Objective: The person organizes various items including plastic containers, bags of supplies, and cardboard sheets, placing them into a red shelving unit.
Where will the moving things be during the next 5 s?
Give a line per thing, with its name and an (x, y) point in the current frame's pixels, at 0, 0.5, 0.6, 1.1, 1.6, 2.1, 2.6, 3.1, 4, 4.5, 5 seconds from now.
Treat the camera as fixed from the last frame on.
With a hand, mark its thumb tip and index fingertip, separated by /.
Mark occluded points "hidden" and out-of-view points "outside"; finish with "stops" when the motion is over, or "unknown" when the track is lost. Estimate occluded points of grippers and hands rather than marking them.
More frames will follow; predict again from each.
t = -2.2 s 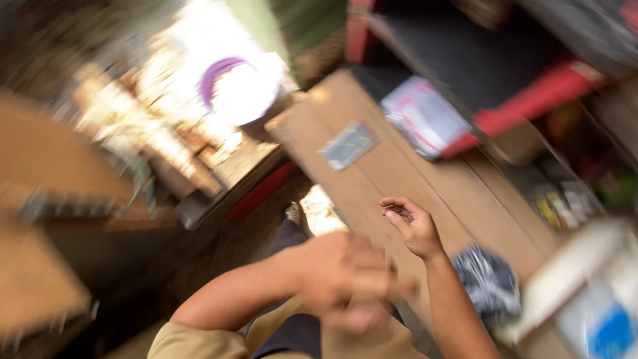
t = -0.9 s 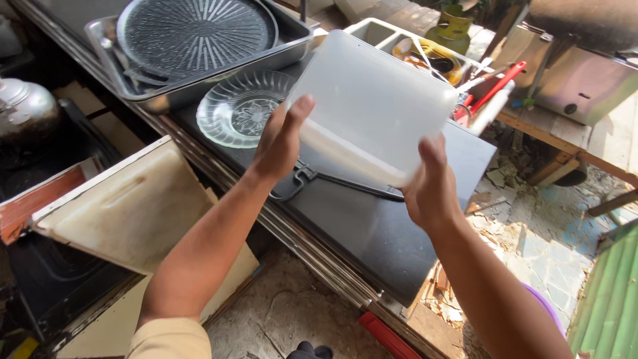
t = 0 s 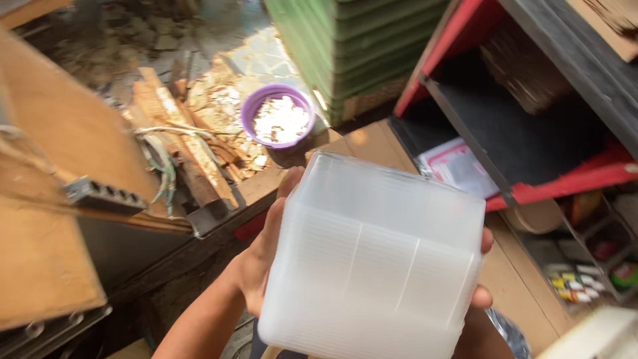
stack of translucent plastic containers: (374, 261) (515, 221) (597, 178) outside outside outside outside outside hidden hidden hidden
left hand: (313, 284)/(299, 173) (429, 274)/(441, 165) (489, 247)/(511, 125) outside outside outside outside outside (525, 217)/(540, 212) outside outside
right hand: (403, 235)/(396, 177) (617, 249)/(553, 209) outside unknown

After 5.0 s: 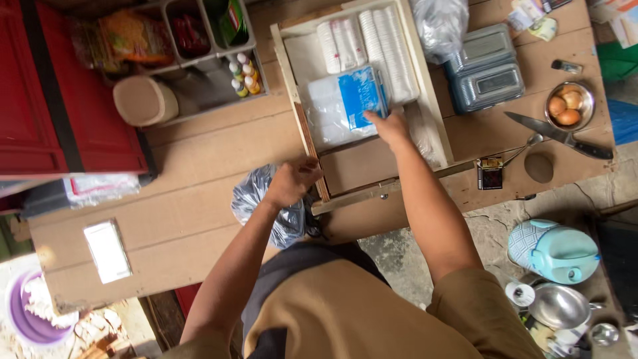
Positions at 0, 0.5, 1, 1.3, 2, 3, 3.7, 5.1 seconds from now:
pack of plastic bags with blue label: (346, 104) (349, 110) (375, 136) (336, 152) (188, 240) (138, 191) (140, 193) hidden
pack of white bags with red border: (102, 187) (102, 187) (102, 187) (102, 187) (102, 187) (102, 187) (133, 206) (98, 207)
left hand: (320, 172)/(315, 161) (326, 157)/(314, 145) (284, 139)/(251, 117) (295, 167)/(284, 147) (181, 265)/(184, 242) (124, 183)/(134, 182) (112, 195)/(102, 207) (79, 197)/(74, 188)
right hand: (366, 115)/(380, 116) (365, 123)/(366, 113) (409, 155)/(406, 137) (366, 179)/(358, 162) (233, 224)/(225, 211) (218, 250)/(213, 238) (184, 246)/(182, 240) (208, 234)/(204, 225)

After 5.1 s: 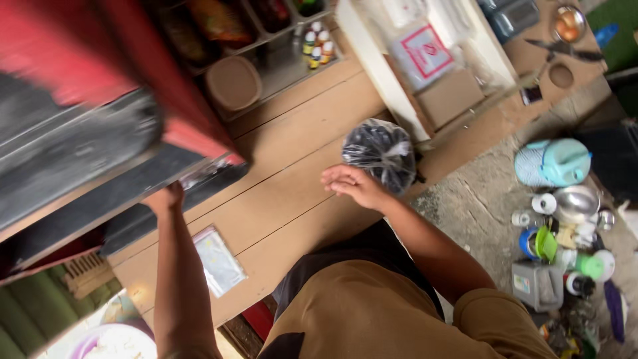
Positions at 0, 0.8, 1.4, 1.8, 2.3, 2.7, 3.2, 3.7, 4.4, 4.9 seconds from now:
pack of white bags with red square logo: (423, 55) (442, 56) (486, 43) (574, 58) (360, 200) (210, 267) hidden hidden hidden hidden
pack of white bags with red border: (202, 174) hidden hidden (189, 173) stops
left hand: (170, 168)/(162, 159) (455, 108)/(448, 99) (459, 97)/(443, 84) (385, 114)/(348, 90) (274, 222)/(233, 217) (221, 256)/(213, 240) (170, 129)/(172, 122) (151, 127)/(159, 108) (342, 215)/(340, 208) (453, 136)/(446, 122)
right hand: (333, 184)/(325, 177) (445, 70)/(458, 67) (475, 68)/(469, 54) (556, 98)/(532, 52) (380, 177)/(351, 146) (297, 187)/(283, 182) (336, 214)/(326, 205) (327, 213)/(319, 205) (357, 178)/(348, 168) (504, 97)/(507, 90)

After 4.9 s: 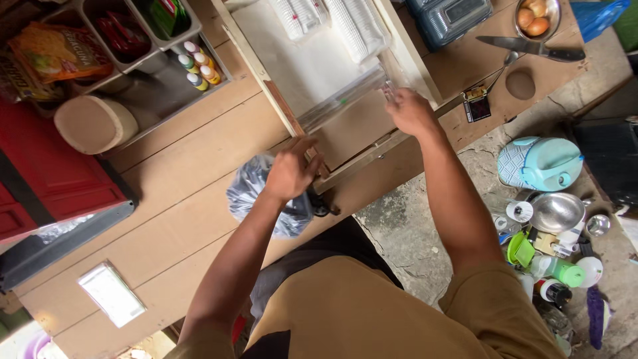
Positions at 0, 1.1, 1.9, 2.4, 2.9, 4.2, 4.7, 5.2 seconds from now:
brown cardboard sheets: (354, 130) (365, 137) (364, 140) (353, 138) (256, 209) hidden hidden hidden
left hand: (318, 159)/(313, 143) (341, 157)/(341, 127) (338, 152)/(339, 128) (347, 138)/(320, 96) (222, 246)/(204, 221) outside outside (4, 353)/outside
right hand: (389, 99)/(397, 88) (386, 142)/(388, 114) (383, 132)/(386, 116) (373, 119)/(375, 115) (269, 169)/(270, 164) outside outside unknown

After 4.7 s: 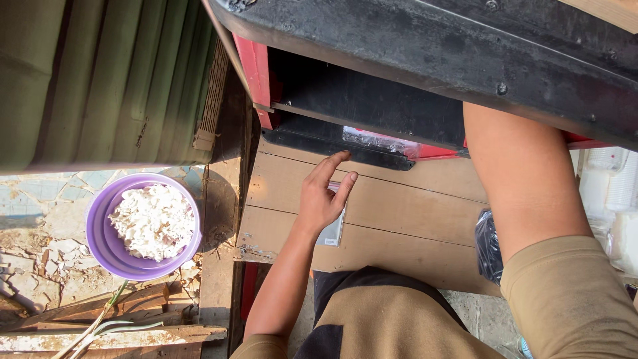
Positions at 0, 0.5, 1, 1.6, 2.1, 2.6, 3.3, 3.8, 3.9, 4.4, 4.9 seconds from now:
bundle of clear bags with pink strips: hidden hidden (559, 215) (559, 215) (559, 215) (567, 248) (587, 255) outside (628, 228) (595, 232) (592, 229)
left hand: (355, 174)/(347, 154) (353, 188)/(347, 171) (398, 198)/(393, 181) (553, 261)/(547, 248) (532, 250)/(534, 219) (532, 255)/(542, 222) (539, 260)/(540, 236) (621, 244)/(611, 216) (610, 245)/(595, 217) (581, 244)/(569, 218) (583, 241)/(568, 211)

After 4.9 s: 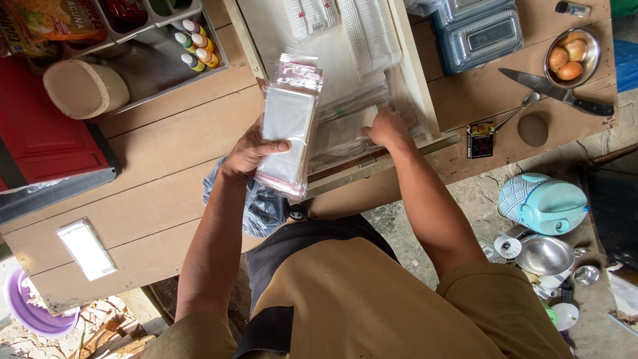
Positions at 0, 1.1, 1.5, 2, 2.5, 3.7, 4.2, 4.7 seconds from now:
bundle of clear bags with pink strips: (290, 128) (298, 126) (305, 119) (319, 107) (317, 123) (270, 119) (246, 179) (150, 317)
left hand: (288, 149)/(287, 110) (290, 152)/(293, 105) (291, 160)/(293, 97) (301, 152)/(304, 94) (308, 157)/(312, 119) (268, 149)/(268, 113) (253, 212)/(250, 165) (168, 319)/(177, 278)
right hand: (359, 131)/(386, 113) (357, 126)/(373, 106) (363, 110)/(364, 82) (361, 111)/(342, 76) (357, 106)/(334, 75) (371, 116)/(374, 111) (293, 153)/(283, 139) (140, 292)/(134, 281)

